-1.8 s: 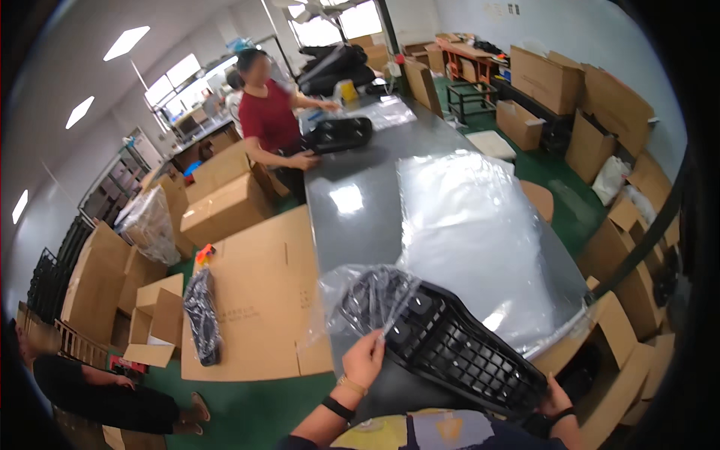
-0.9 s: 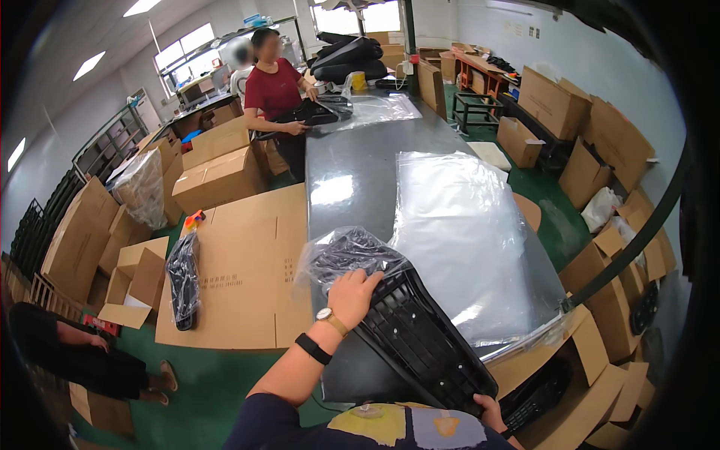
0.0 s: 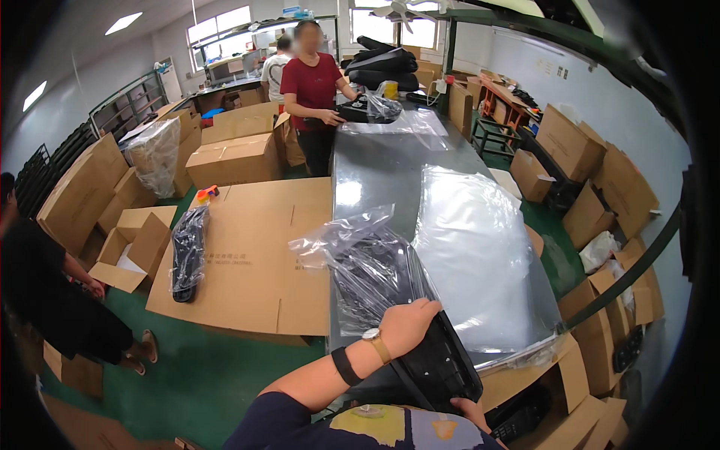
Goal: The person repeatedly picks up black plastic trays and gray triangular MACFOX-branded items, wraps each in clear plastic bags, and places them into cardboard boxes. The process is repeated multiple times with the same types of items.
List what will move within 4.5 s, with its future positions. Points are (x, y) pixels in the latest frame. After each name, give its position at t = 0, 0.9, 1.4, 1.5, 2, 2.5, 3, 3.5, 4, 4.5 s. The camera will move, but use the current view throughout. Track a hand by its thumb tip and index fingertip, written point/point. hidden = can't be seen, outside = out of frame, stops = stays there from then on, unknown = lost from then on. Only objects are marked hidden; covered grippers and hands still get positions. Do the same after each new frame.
black padded seat with ribbed plastic base: (403, 321) (380, 298) (385, 296) (376, 294) (143, 380) (115, 382) (171, 312) (155, 281) (167, 249) (165, 247)
clear plastic bag: (362, 268) (371, 291) (376, 286) (367, 284) (167, 374) (123, 396) (170, 318) (154, 285) (167, 252) (165, 250)
left hand: (431, 314)/(437, 307) (438, 389)/(454, 380) (386, 341)/(385, 320) (382, 337)/(363, 319) (171, 403)/(147, 367) (138, 422)/(127, 364) (166, 383)/(189, 376) (165, 367)/(181, 366) (171, 319)/(181, 319) (163, 302)/(174, 304)
right hand: (454, 402)/(454, 383) (427, 385)/(421, 375) (457, 364)/(439, 359) (455, 364)/(443, 341) (320, 387)/(305, 310) (208, 413)/(200, 369) (203, 275)/(205, 265) (193, 258)/(197, 263) (205, 247)/(215, 254) (201, 276)/(198, 287)

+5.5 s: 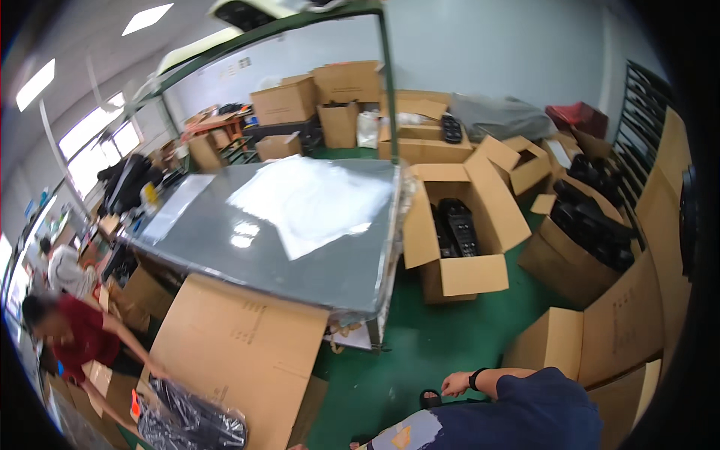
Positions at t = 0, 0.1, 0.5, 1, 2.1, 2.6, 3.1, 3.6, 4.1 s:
dark gray MACFOX padded seat: (441, 233) (441, 233) (441, 233) (441, 233) (431, 249) (476, 186) (446, 179) (295, 237) (248, 238)
left hand: (307, 444)/(306, 449) (298, 425)/(303, 426) (418, 379)/(414, 375) (404, 229)/(393, 207) (380, 233)/(375, 205) (395, 226)/(377, 208) (395, 266)/(409, 267) (351, 296)/(347, 287) (256, 256)/(265, 261)
right hand: (442, 394)/(444, 390) (451, 387)/(452, 385) (483, 343)/(483, 345) (475, 281)/(475, 285) (448, 266)/(446, 267) (489, 217)/(485, 212) (434, 192)/(422, 196) (345, 226)/(333, 244) (353, 238)/(345, 248)

